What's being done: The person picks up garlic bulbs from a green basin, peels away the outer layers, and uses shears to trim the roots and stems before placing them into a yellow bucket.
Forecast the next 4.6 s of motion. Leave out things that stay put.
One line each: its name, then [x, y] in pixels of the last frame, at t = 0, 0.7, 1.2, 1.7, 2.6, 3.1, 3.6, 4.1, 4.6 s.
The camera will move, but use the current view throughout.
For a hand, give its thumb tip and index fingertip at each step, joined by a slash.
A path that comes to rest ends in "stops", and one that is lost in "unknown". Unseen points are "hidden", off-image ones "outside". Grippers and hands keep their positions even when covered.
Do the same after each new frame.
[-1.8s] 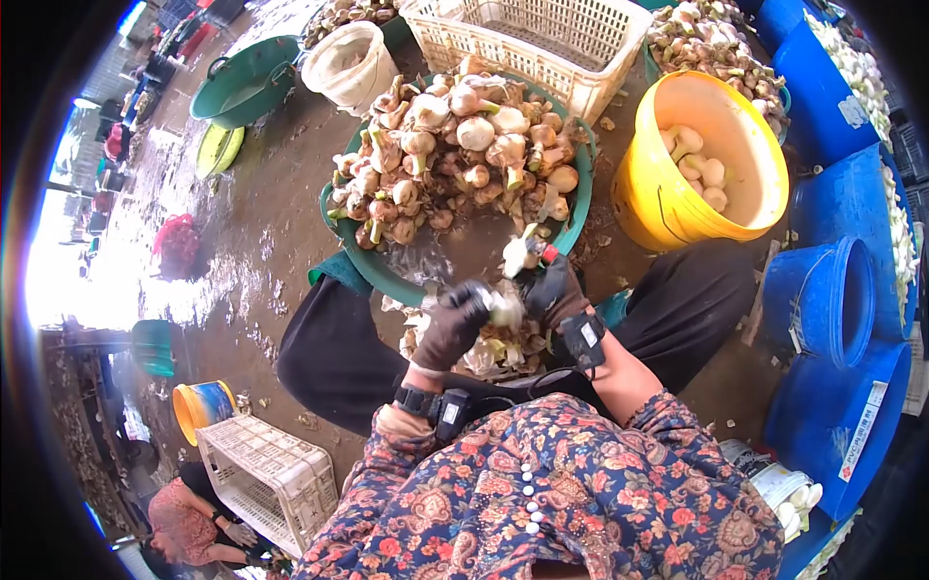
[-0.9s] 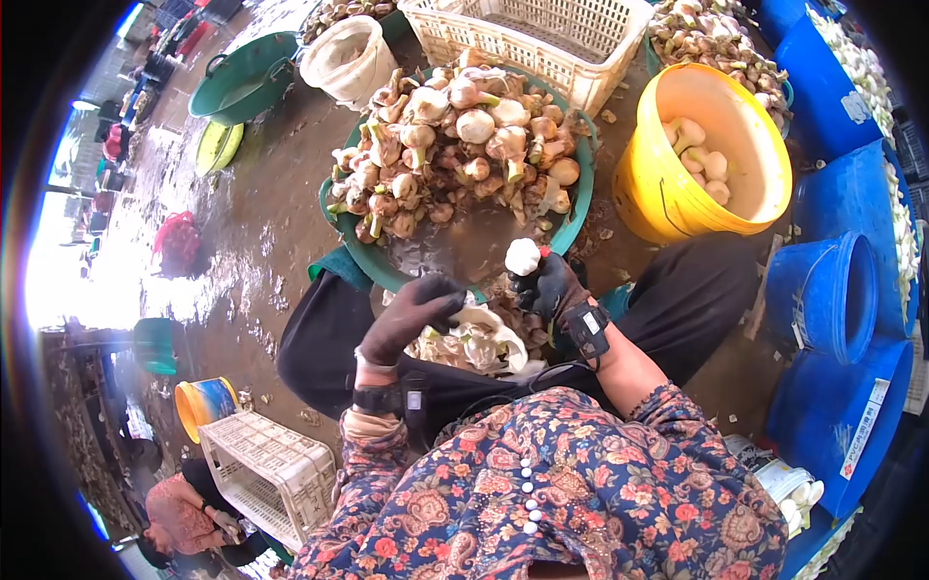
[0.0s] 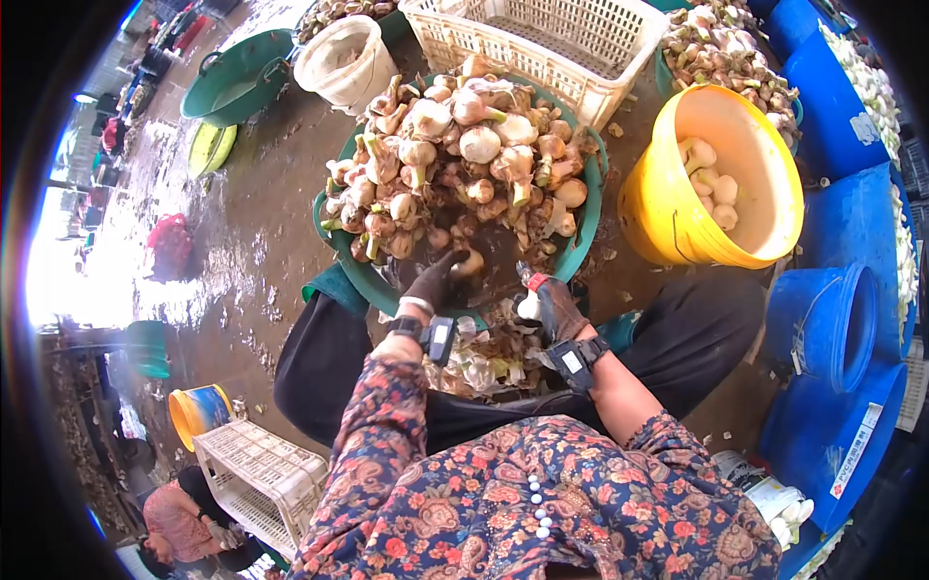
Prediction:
small knife with red collar: [536, 280] [528, 303] [552, 294] [530, 319] [528, 317] [546, 339] [532, 324] [531, 324] [564, 330]
small white garlic bulb: [530, 307] [527, 329] [532, 333] [543, 340] [536, 337] [536, 339] [536, 342] [526, 344] [529, 336]
large pinkish garlic bulb: [467, 262] [490, 304] [519, 294] [506, 306] [500, 319] [502, 323] [499, 310] [493, 305] [520, 326]
left hand: [463, 275]/[473, 263] [502, 318]/[494, 293] [515, 313]/[510, 282] [494, 309]/[485, 305] [478, 312]/[475, 306] [428, 291]/[429, 293] [484, 323]/[479, 324] [473, 309]/[482, 313] [428, 289]/[423, 285]
right hand: [518, 287]/[520, 289] [516, 289]/[511, 306] [518, 332]/[505, 288] [509, 320]/[509, 310] [503, 316]/[505, 318] [513, 349]/[490, 297] [505, 334]/[498, 300] [504, 327]/[488, 313] [541, 320]/[502, 324]

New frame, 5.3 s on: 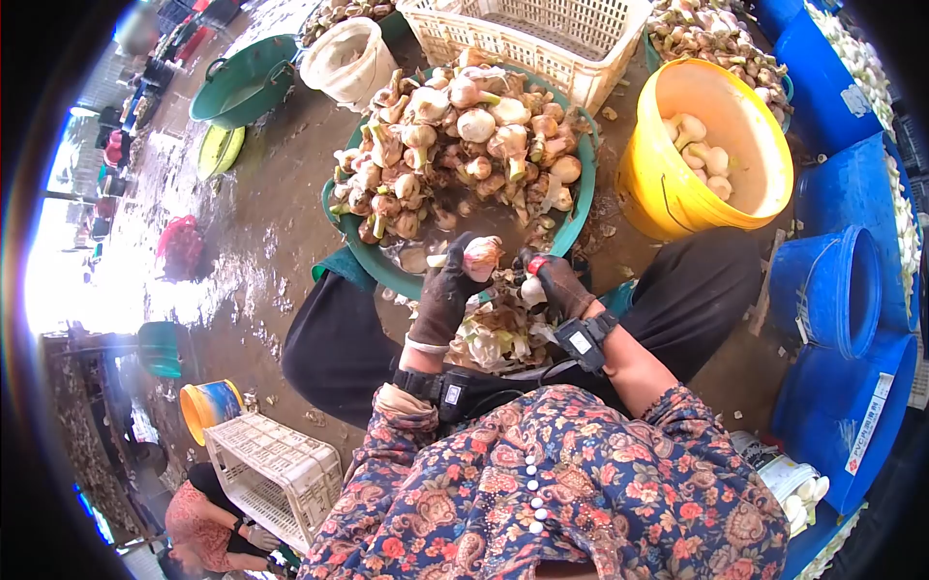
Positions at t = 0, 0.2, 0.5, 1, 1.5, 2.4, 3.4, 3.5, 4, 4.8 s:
small knife with red collar: [536, 264] [522, 270] [526, 273] [519, 271] [526, 264] [523, 276] [562, 180] [534, 239] [517, 256] [523, 275]
large pinkish garlic bulb: [480, 257] [490, 267] [493, 265] [490, 268] [492, 266] [496, 277] hidden hidden hidden hidden
garlic bulb with green stem: hidden hidden hidden hidden hidden hidden hidden hidden [498, 260] [507, 286]
left hand: [488, 269]/[475, 236] [478, 259]/[484, 247] [478, 260]/[486, 247] [480, 260]/[487, 247] [476, 260]/[483, 249] [480, 266]/[486, 260] [468, 245]/[464, 225] [477, 261]/[468, 238] [518, 279]/[505, 247] [501, 296]/[494, 273]
right hand: [523, 252]/[518, 266] [510, 261]/[511, 273] [511, 267]/[509, 282] [501, 275]/[503, 282] [510, 256]/[506, 270] [515, 275]/[518, 280] [552, 157]/[536, 181] [520, 227]/[510, 245] [510, 250]/[512, 253] [499, 291]/[495, 287]

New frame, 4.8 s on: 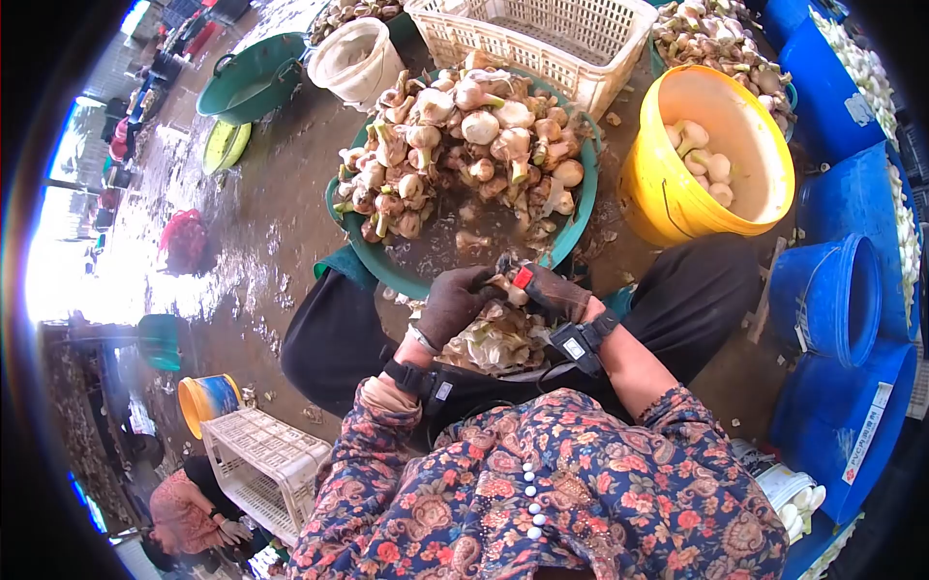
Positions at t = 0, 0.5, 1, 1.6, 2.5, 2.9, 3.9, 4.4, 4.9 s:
small knife with red collar: [523, 277] [521, 293] [553, 248] [547, 253] [524, 259] [542, 256] [553, 248] [554, 246] [547, 226]
garlic bulb with green stem: [507, 287] [492, 263] [518, 252] [519, 256] hidden hidden hidden hidden hidden
small garlic bulb with stem: hidden hidden hidden hidden [503, 260] [511, 261] [523, 255] [527, 257] hidden
left hand: [501, 296]/[494, 274] [474, 278]/[473, 258] [458, 290]/[469, 285] [498, 264]/[501, 258] [519, 279]/[508, 256] [515, 279]/[500, 246] [468, 285]/[478, 278] [484, 268]/[470, 250] [493, 224]/[476, 204]
right hand: [499, 292]/[495, 288] [505, 300]/[491, 249] [542, 237]/[525, 242] [535, 241]/[521, 256] [513, 253]/[516, 255] [532, 239]/[490, 260] [543, 237]/[529, 243] [545, 234]/[526, 240] [541, 209]/[529, 229]

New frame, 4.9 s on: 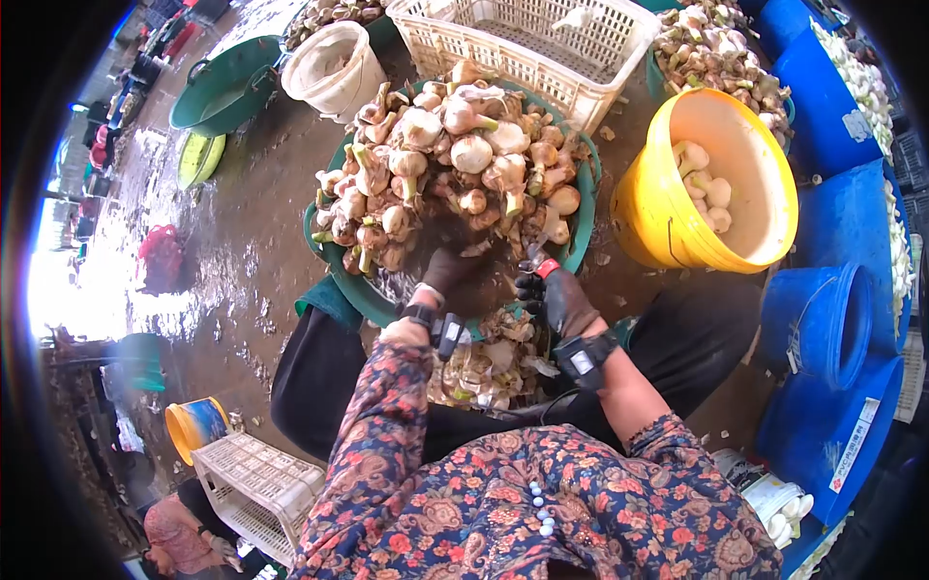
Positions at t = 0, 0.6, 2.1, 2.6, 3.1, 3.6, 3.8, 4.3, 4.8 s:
small knife with red collar: [546, 267] [518, 307] [513, 348] [567, 283] [565, 285] [545, 281] [560, 289] [565, 281] [552, 254]
small garlic bulb: hidden [494, 309] [475, 314] [530, 279] [536, 290] [523, 306] [532, 302] [540, 290] hidden
left hand: [484, 257]/[465, 233] [516, 326]/[499, 294] [471, 304]/[474, 297] [498, 395]/[492, 377] [503, 385]/[501, 382] [523, 361]/[516, 353] [480, 392]/[464, 377] [505, 348]/[506, 340] [491, 229]/[480, 223]
right hand: [539, 249]/[526, 270] [504, 295]/[500, 292] [510, 337]/[504, 298] [558, 269]/[542, 275] [550, 271]/[532, 272] [533, 278]/[528, 285] [546, 274]/[541, 299] [555, 270]/[541, 278] [541, 233]/[523, 256]

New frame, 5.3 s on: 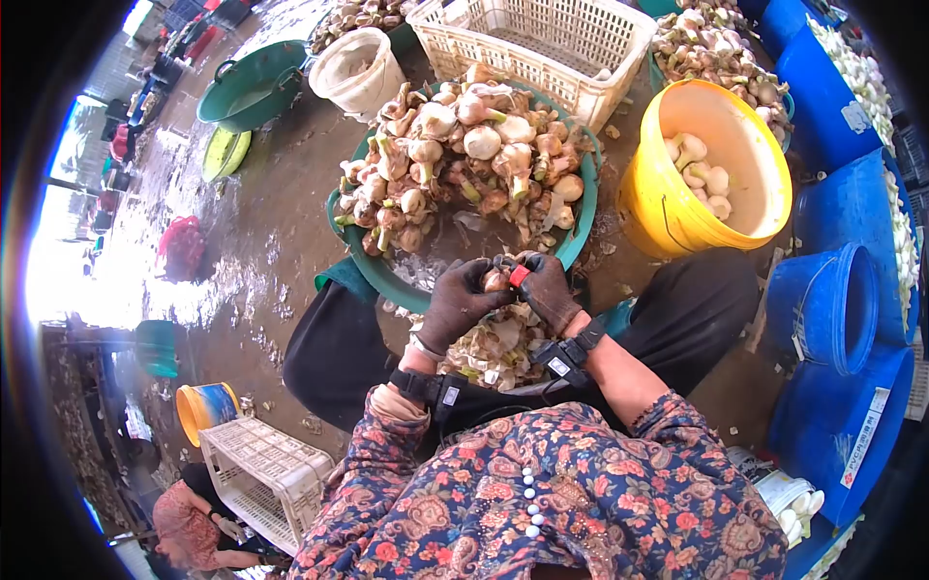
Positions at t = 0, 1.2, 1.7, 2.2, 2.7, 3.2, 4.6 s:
small knife with red collar: [518, 275] [533, 296] [534, 293] [541, 281] [529, 287] [567, 257] [548, 291]
small brownish garlic bulb: [495, 280] [499, 287] [499, 292] [510, 284] [502, 287] [541, 259] [504, 285]
left hand: [508, 294]/[495, 271] [490, 302]/[490, 282] [471, 290]/[479, 292] [494, 288]/[501, 292] [484, 290]/[490, 299] [502, 340]/[500, 341] [453, 277]/[442, 286]
right hand: [506, 270]/[506, 272] [508, 292]/[497, 265] [510, 288]/[497, 284] [523, 272]/[509, 276] [514, 280]/[512, 266] [557, 248]/[545, 249] [530, 285]/[518, 290]

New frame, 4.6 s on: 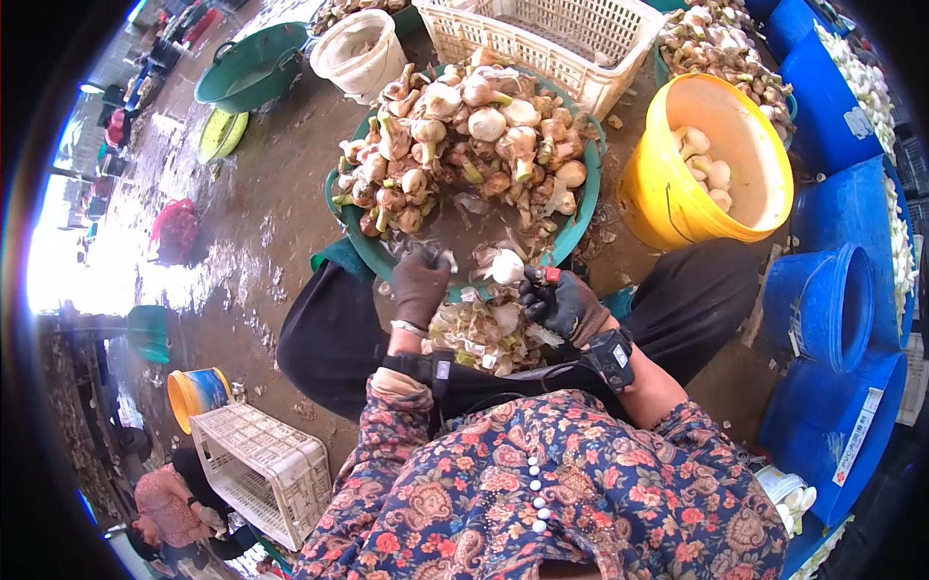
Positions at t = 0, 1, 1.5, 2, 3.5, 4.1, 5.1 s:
small knife with red collar: [552, 274] [599, 155] [526, 252] [543, 255] [565, 261] [550, 266] [549, 260]
garlic bulb with short green stem: hidden hidden [503, 251] [520, 266] [521, 251] [507, 257] [514, 273]
left hand: [454, 258]/[442, 267] [506, 175]/[499, 190] [519, 271]/[503, 236] [523, 284]/[502, 235] [432, 246]/[446, 242] [488, 262]/[490, 261] [494, 270]/[497, 274]
right hand: [534, 268]/[521, 273] [594, 131]/[562, 143] [515, 242]/[520, 246] [535, 237]/[503, 259] [548, 250]/[512, 238] [534, 251]/[502, 247] [526, 253]/[501, 261]

